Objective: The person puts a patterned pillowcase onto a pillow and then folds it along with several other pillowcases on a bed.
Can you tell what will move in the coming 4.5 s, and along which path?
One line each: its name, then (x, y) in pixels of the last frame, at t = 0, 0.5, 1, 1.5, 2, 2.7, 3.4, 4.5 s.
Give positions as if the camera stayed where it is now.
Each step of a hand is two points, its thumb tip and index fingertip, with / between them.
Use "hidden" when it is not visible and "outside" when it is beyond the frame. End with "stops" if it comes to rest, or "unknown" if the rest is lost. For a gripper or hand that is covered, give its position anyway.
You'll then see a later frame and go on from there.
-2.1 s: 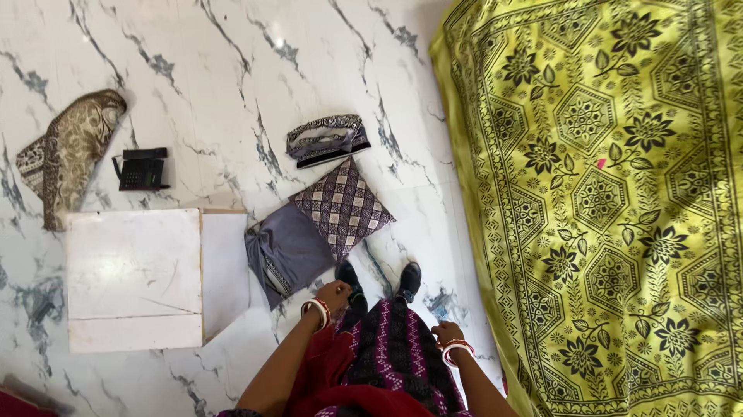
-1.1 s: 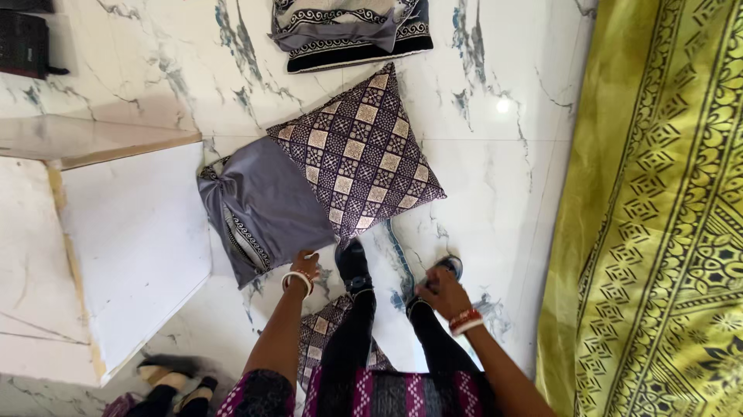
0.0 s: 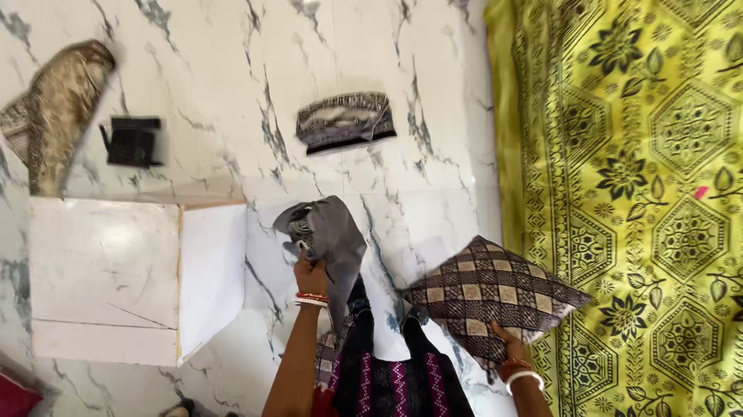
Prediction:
purple checkered cushion: (493, 301) outside hidden hidden hidden outside outside hidden
grey patterned pillowcase: (329, 241) (519, 237) (646, 402) hidden outside outside hidden hidden
left hand: (322, 263)/(320, 257) (427, 221)/(410, 212) (584, 259)/(613, 265) outside outside outside outside outside
right hand: (495, 320)/(488, 328) outside outside outside unknown

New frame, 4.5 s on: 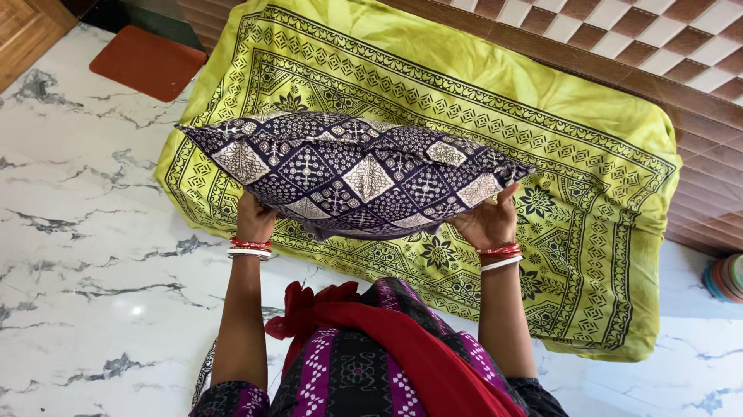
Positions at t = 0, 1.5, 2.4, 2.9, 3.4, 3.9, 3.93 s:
purple checkered cushion: (358, 174) (471, 146) (506, 171) (487, 199) (486, 211) (455, 218) (455, 215)
grey patterned pillowcase: (348, 235) (426, 259) (408, 228) (381, 233) (380, 253) (355, 246) (355, 249)
left hand: (283, 198)/(278, 187) (348, 212)/(346, 205) (381, 208)/(377, 198) (362, 200)/(360, 197) (364, 204)/(361, 209) (342, 213)/(340, 209) (344, 210)/(343, 204)
right hand: (511, 187)/(478, 203) (506, 218)/(519, 201) (535, 233)/(528, 231) (539, 233)/(541, 227) (537, 236)/(538, 225) (513, 243)/(504, 236) (511, 241)/(505, 235)

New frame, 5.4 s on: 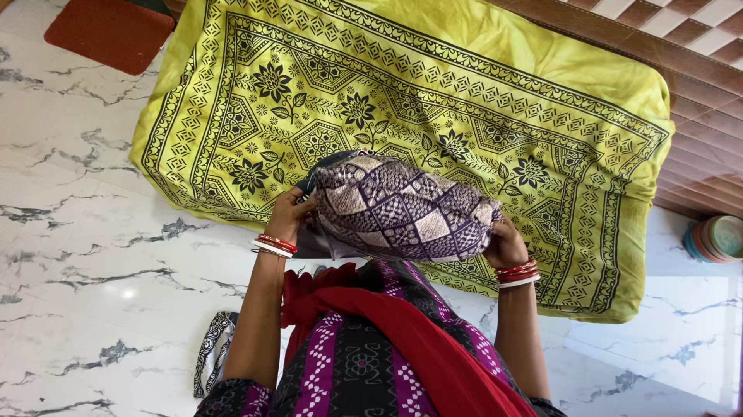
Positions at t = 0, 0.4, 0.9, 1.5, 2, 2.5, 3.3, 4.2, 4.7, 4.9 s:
purple checkered cushion: (403, 208) (383, 230) (396, 215) (400, 222) (390, 235) (384, 235) (381, 254) (438, 215) (436, 213) (442, 199)
grey patterned pillowcase: (325, 241) (359, 186) (346, 186) (386, 174) (324, 213) (314, 211) (318, 242) (399, 177) (399, 179) (407, 171)
left hand: (315, 199)/(319, 185) (305, 204)/(313, 200) (324, 202)/(321, 194) (328, 202)/(332, 191) (356, 205)/(353, 202) (376, 193)/(374, 192) (394, 229)/(411, 223) (420, 234)/(400, 212) (460, 198)/(445, 202) (481, 223)/(471, 215)
right hand: (494, 225)/(481, 211) (459, 243)/(456, 224) (468, 238)/(470, 210) (443, 257)/(464, 237) (431, 264)/(448, 220) (392, 256)/(418, 214) (409, 247)/(416, 223) (446, 207)/(464, 205) (446, 214)/(457, 209) (469, 207)/(480, 205)

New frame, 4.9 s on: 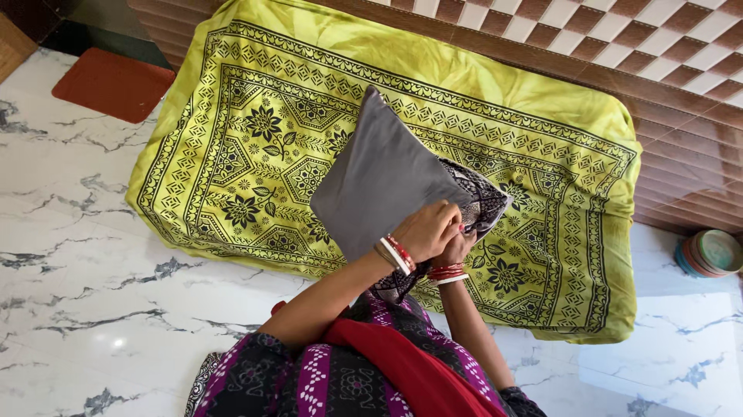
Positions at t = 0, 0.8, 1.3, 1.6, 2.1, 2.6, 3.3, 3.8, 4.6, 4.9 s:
purple checkered cushion: (424, 208) (414, 214) (415, 213) (411, 216) (469, 208) (475, 221) (423, 224) (359, 239) (336, 250) (331, 250)
grey patterned pillowcase: (389, 185) (383, 178) (394, 176) (384, 172) (470, 175) (472, 196) (394, 198) (344, 246) (314, 254) (313, 253)
left hand: (459, 225)/(449, 219) (385, 201)/(382, 196) (385, 208)/(386, 197) (408, 220)/(416, 209) (448, 263)/(458, 257) (447, 241)/(437, 213) (397, 225)/(384, 216) (349, 205)/(337, 205) (324, 223)/(316, 227) (326, 225)/(316, 229)
right hand: (452, 217)/(462, 214) (464, 217)/(434, 211) (423, 227)/(407, 223) (423, 232)/(408, 225) (457, 247)/(450, 238) (466, 243)/(461, 234) (417, 228)/(407, 227) (377, 265)/(389, 244) (354, 271)/(363, 255) (344, 273)/(355, 259)

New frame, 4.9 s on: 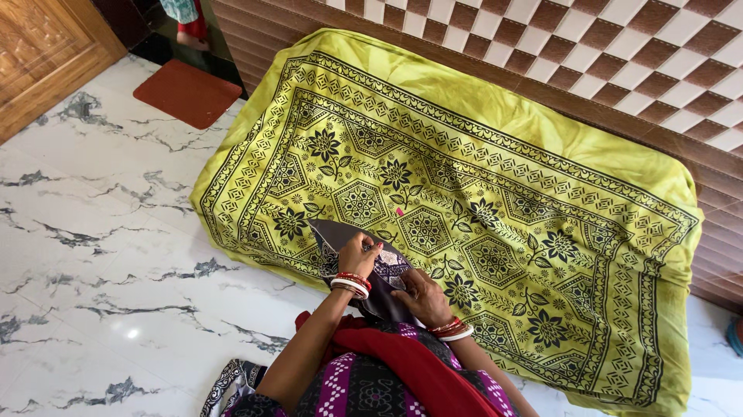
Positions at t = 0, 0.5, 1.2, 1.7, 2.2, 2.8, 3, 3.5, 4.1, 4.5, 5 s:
purple checkered cushion: (383, 269) (372, 273) (401, 262) (417, 250) (402, 260) (390, 234) (388, 209) (374, 155) stops
grey patterned pillowcase: (366, 269) (351, 273) (389, 268) (390, 252) (375, 251) (390, 237) (388, 211) (374, 155) stops
left hand: (381, 244)/(370, 247) (366, 249)/(357, 252) (380, 239)/(372, 243) (421, 235)/(413, 238) (408, 230)/(401, 228) (327, 222)/(316, 219) (317, 230)/(307, 227) (312, 235)/(306, 229) (334, 274)/(324, 265) (364, 337)/(353, 326) outside/(343, 406)
right hand: (393, 294)/(405, 282) (382, 290)/(395, 286) (407, 279)/(417, 270) (447, 278)/(462, 243) (423, 274)/(430, 238) (404, 216)/(412, 206) (396, 187)/(403, 180) (404, 102)/(400, 87) (434, 298)/(436, 297) (445, 298)/(450, 306) (412, 332)/(420, 338)

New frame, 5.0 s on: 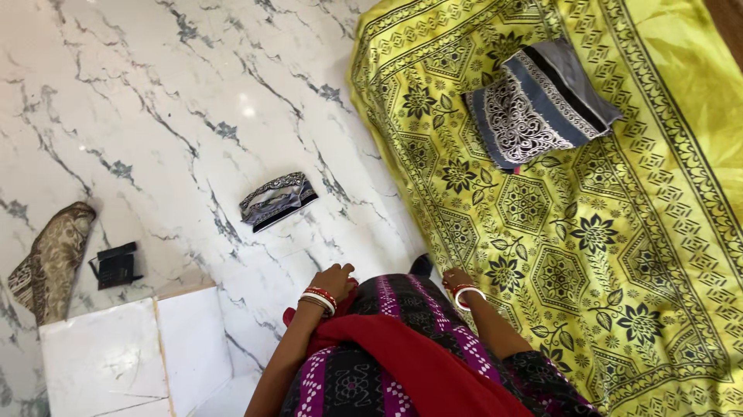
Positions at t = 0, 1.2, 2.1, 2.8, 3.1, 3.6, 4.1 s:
grey patterned pillowcase: (279, 202) (279, 202) (279, 202) (279, 202) (279, 202) (295, 193) (301, 216)
purple checkered cushion: hidden hidden (300, 414) (300, 414) (300, 414) (300, 414) (328, 408)
left hand: (352, 284)/(350, 269) (276, 282)/(275, 269) (196, 269)/(203, 267) (186, 347)/(203, 338) (233, 314)/(238, 309) (290, 218)/(294, 213) (291, 225)/(287, 214)
right hand: (439, 272)/(441, 281) (380, 271)/(381, 274) (243, 361)/(244, 363) (255, 391)/(251, 389) (277, 383)/(277, 386) (321, 367)/(334, 351) (314, 402)/(317, 405)

